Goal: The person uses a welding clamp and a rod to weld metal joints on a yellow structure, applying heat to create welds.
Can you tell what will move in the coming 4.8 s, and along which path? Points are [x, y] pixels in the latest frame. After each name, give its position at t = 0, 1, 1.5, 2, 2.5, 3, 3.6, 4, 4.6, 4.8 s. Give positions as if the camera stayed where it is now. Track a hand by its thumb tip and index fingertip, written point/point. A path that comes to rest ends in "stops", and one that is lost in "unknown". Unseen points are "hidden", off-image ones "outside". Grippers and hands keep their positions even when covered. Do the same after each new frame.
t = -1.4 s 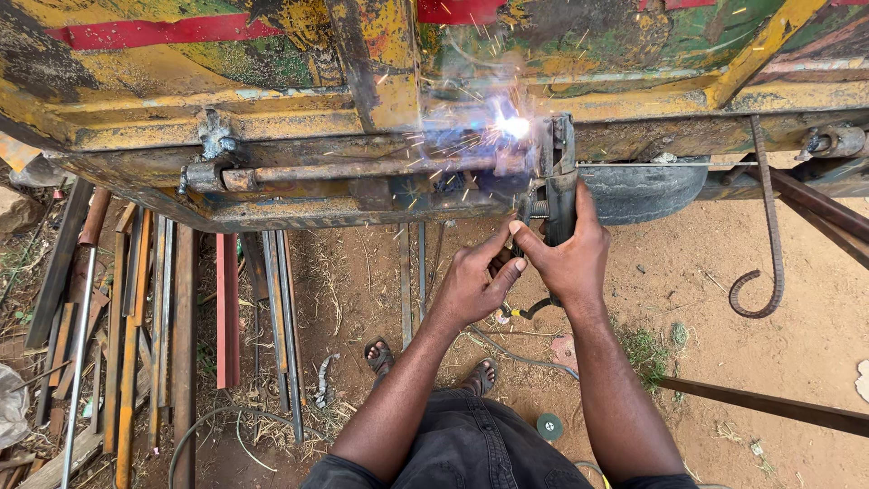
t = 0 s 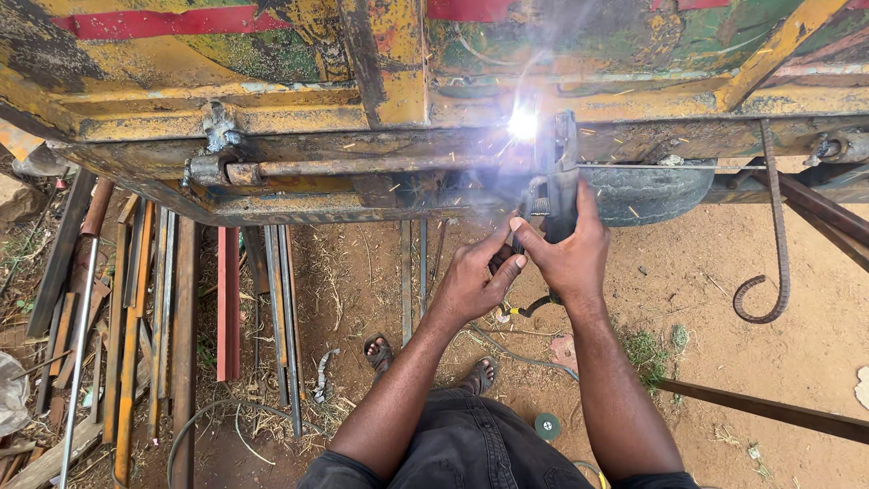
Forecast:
black welding electrode holder with rod: [561, 189] [559, 189] [558, 187] [548, 189] [540, 187] stops
left hand: [524, 259]/[512, 215] [523, 261]/[512, 212] [521, 258]/[509, 213] [514, 261]/[505, 217] [508, 259]/[497, 211] stops
right hand: [516, 220]/[570, 169] [516, 219]/[571, 170] [515, 219]/[568, 171] [506, 219]/[548, 175] [498, 218]/[549, 169] [498, 217]/[540, 175] [500, 213]/[537, 180] stops

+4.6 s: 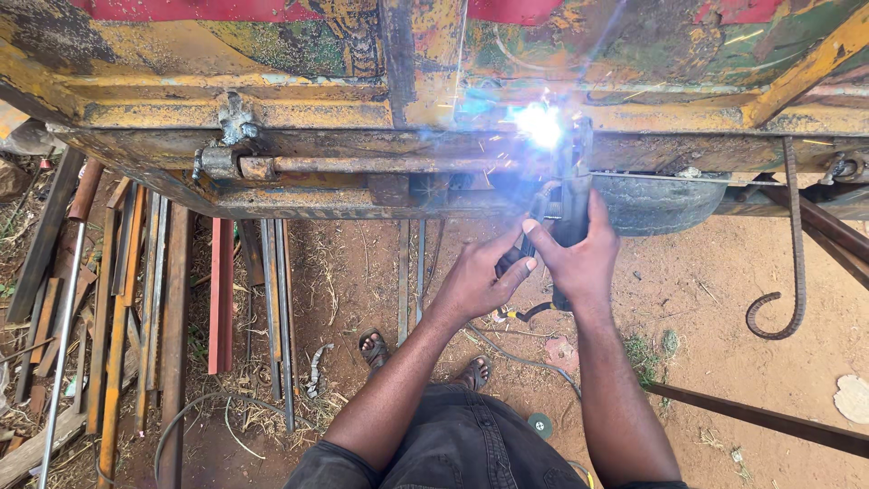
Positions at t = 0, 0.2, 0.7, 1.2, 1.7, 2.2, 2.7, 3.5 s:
right hand: [530, 220]/[564, 190] [529, 218]/[566, 185] [529, 218]/[562, 186] [528, 220]/[563, 187] [530, 220]/[564, 190] [529, 218]/[564, 188] [530, 220]/[575, 179] [532, 226]/[587, 180]

